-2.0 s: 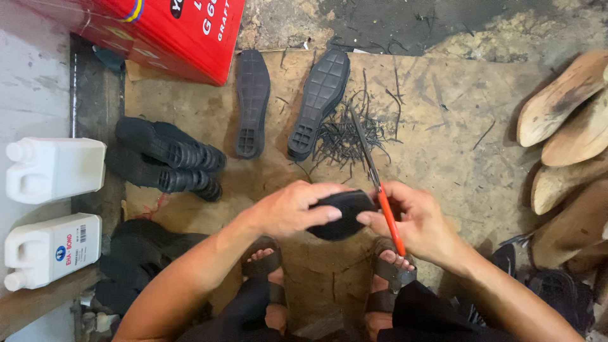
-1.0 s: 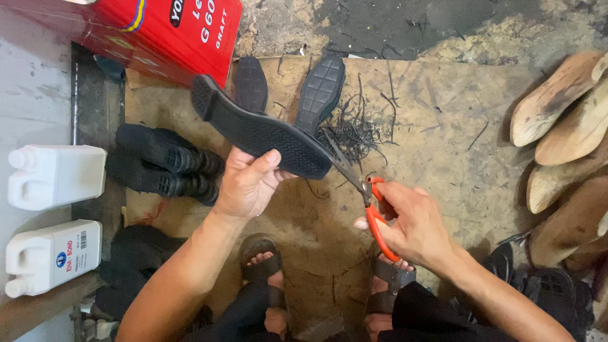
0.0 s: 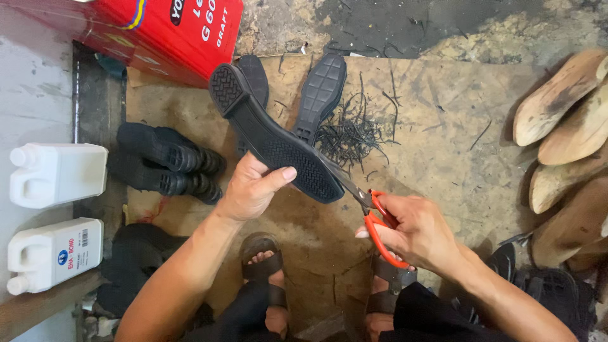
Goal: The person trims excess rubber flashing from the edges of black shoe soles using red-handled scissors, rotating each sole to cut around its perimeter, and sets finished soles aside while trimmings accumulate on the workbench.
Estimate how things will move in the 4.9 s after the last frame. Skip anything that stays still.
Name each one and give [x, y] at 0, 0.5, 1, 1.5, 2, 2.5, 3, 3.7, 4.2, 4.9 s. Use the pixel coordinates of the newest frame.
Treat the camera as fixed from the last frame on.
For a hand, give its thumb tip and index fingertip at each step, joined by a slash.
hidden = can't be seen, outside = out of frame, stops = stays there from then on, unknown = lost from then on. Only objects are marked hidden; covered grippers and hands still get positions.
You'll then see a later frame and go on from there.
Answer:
red-handled scissors: [366, 200] [371, 196] [364, 199] [363, 204] [358, 211] [357, 203] [359, 204] [354, 202] [357, 196] [359, 190]
black rubber shoe sole: [274, 141] [281, 141] [297, 155] [306, 168] [306, 174] [321, 193] [327, 194] [316, 194] [338, 206] [326, 202]
left hand: [290, 173]/[296, 152] [281, 157]/[286, 135] [301, 174]/[306, 146] [300, 171]/[306, 149] [304, 169]/[310, 156] [317, 182]/[325, 169] [317, 182]/[324, 165] [298, 163]/[307, 141] [320, 186]/[329, 166] [313, 185]/[325, 166]
right hand: [360, 231]/[387, 220] [366, 223]/[377, 207] [359, 231]/[376, 210] [358, 235]/[371, 225] [355, 238]/[357, 230] [355, 227]/[354, 199] [358, 222]/[360, 219] [349, 230]/[357, 211] [347, 223]/[361, 205] [349, 226]/[369, 195]

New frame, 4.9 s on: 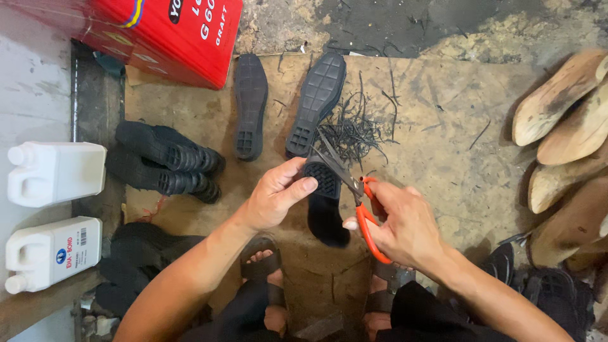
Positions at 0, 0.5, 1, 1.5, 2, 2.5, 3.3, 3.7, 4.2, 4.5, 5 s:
red-handled scissors: [358, 189] [367, 205] [374, 189] [366, 180] [375, 181] [374, 183] [380, 177] [381, 166] [365, 186] [363, 186] [369, 196]
black rubber shoe sole: [325, 201] [293, 182] hidden [276, 219] [257, 179] [245, 105] [239, 118] stops
black rubber shoe sole: [316, 102] [316, 102] [316, 102] [316, 102] [316, 102] [316, 102] [312, 98] [269, 87] [292, 164] [323, 174] [274, 154]
left hand: [312, 184]/[324, 165] [299, 188]/[311, 168] [294, 172]/[305, 130] [291, 151]/[326, 175] [272, 140]/[271, 105] [258, 148]/[242, 129] [314, 147]/[297, 127] [285, 151]/[299, 128] [297, 156]/[306, 145] [306, 166]/[316, 154] [286, 168]/[295, 149]
right hand: [348, 225]/[368, 194] [367, 242]/[400, 226] [369, 217]/[386, 207] [364, 209]/[384, 185] [372, 207]/[396, 195] [368, 206]/[389, 193] [372, 200]/[395, 194] [375, 193]/[388, 192] [354, 216]/[369, 185] [349, 217]/[370, 196] [372, 218]/[379, 215]

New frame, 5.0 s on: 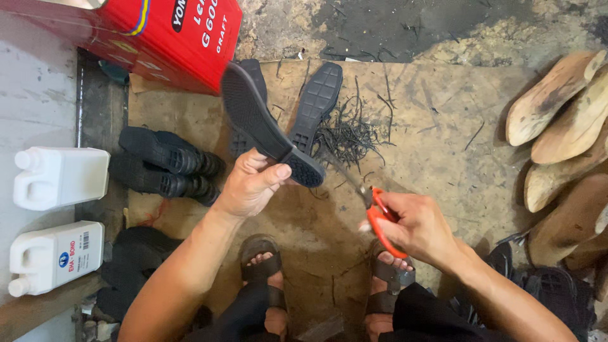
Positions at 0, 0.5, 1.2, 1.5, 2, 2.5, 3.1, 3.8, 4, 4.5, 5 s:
red-handled scissors: [368, 198] [365, 193] [357, 198] [359, 200] [358, 204] [352, 198] [357, 202] [361, 197] [359, 190] [363, 191] [366, 193]
black rubber shoe sole: [267, 130] [279, 134] [293, 147] [299, 155] [298, 152] [310, 157] [302, 161] [310, 166] [322, 180] [320, 185] [326, 181]
left hand: [285, 170]/[294, 152] [305, 181]/[314, 164] [307, 173]/[309, 147] [314, 182]/[318, 158] [298, 161]/[299, 139] [309, 168]/[315, 157] [306, 170]/[310, 155] [295, 158]/[299, 138] [307, 169]/[312, 150] [311, 174]/[317, 159] [314, 177]/[320, 165]
right hand: [371, 219]/[377, 217] [361, 222]/[377, 211] [352, 229]/[370, 212] [354, 227]/[369, 216] [354, 228]/[359, 216] [355, 215]/[354, 205] [354, 224]/[352, 210] [354, 223]/[364, 218] [348, 220]/[367, 202] [356, 218]/[376, 209] [361, 221]/[376, 215]

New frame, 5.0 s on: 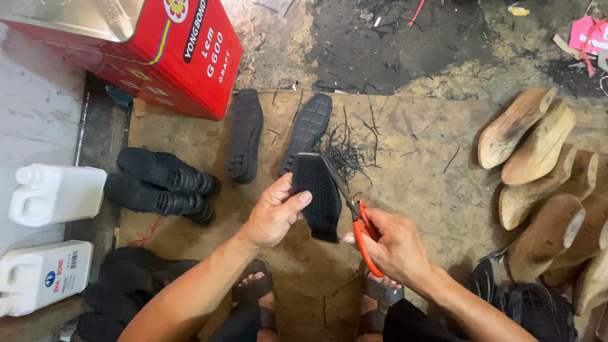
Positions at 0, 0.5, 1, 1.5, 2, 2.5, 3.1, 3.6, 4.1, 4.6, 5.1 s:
red-handled scissors: [355, 211] [361, 212] [359, 210] [365, 217] [367, 218] [364, 191] [368, 208] [354, 216] [354, 212] [359, 221] [357, 222]
black rubber shoe sole: [318, 195] [300, 191] [304, 198] [298, 201] [298, 206] [333, 223] [297, 176] [260, 158] [280, 167] [285, 171] [295, 181]
left hand: [306, 195]/[312, 184] [289, 190]/[299, 177] [296, 197]/[307, 186] [290, 200]/[303, 186] [289, 205]/[303, 190] [326, 224]/[338, 193] [300, 189]/[310, 175] [272, 174]/[279, 158] [292, 192]/[300, 177] [274, 178]/[284, 155] [285, 185]/[291, 167]
right hand: [352, 238]/[365, 233] [354, 242]/[373, 227] [353, 241]/[377, 227] [362, 247]/[383, 234] [370, 242]/[390, 232] [350, 223]/[354, 218] [351, 231]/[354, 219] [349, 245]/[373, 234] [350, 242]/[369, 225] [355, 249]/[375, 241] [352, 249]/[373, 241]

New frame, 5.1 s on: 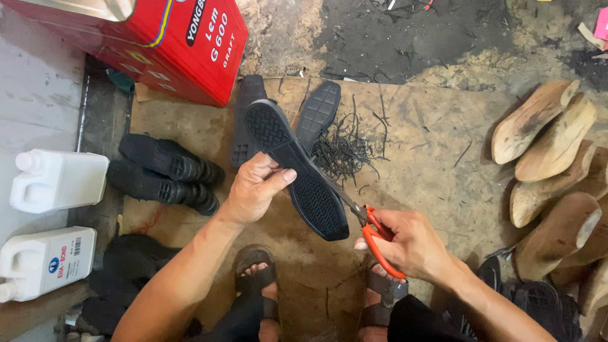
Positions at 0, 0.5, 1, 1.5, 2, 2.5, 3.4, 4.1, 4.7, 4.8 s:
red-handled scissors: [363, 216] [357, 221] [356, 218] [357, 217] [377, 194] [359, 197] [375, 205] [363, 195] [369, 198] [369, 197]
black rubber shoe sole: [300, 173] [301, 185] [311, 189] [316, 200] [290, 182] [328, 209] [268, 181] [288, 226] [273, 242] [271, 247]
left hand: [290, 176]/[297, 158] [300, 179]/[304, 166] [307, 185]/[315, 169] [317, 193]/[326, 175] [285, 159]/[298, 147] [317, 195]/[331, 181] [298, 200]/[300, 157] [288, 166]/[321, 184] stops
right hand: [356, 243]/[379, 235] [351, 247]/[366, 241] [351, 245]/[363, 240] [356, 232]/[356, 226] [368, 216]/[372, 199] [349, 230]/[371, 210] [370, 231]/[390, 223] [358, 222]/[379, 201] [369, 223]/[386, 203] [369, 224]/[389, 202]

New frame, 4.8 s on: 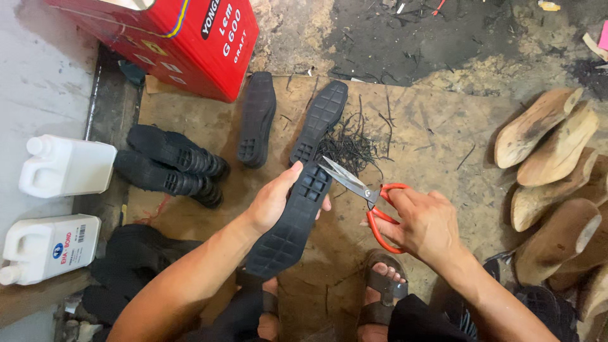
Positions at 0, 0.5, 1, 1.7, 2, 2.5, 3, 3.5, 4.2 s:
red-handled scissors: [372, 196] [381, 190] [374, 194] [384, 193] [382, 185] [371, 197] [366, 200] [366, 214] [363, 218]
black rubber shoe sole: [292, 219] [278, 129] [252, 112] stops
black rubber shoe sole: [319, 121] [319, 121] [319, 121] [316, 108] [299, 60] [315, 102] [348, 122] [301, 114] [291, 118]
left hand: [296, 164]/[325, 185] [253, 136]/[233, 96] [260, 159]/[246, 140] [314, 158]/[302, 134] [290, 165]/[303, 135] [304, 163]/[312, 152] [310, 171]/[319, 160] [300, 177]/[304, 158] [297, 169]/[301, 154]
right hand: [371, 223]/[391, 201] [381, 215]/[402, 210] [372, 216]/[394, 212] [377, 212]/[397, 210] [375, 209]/[387, 205] [359, 226]/[373, 198] [355, 232]/[374, 208] [360, 244]/[385, 232] [359, 249]/[373, 233]

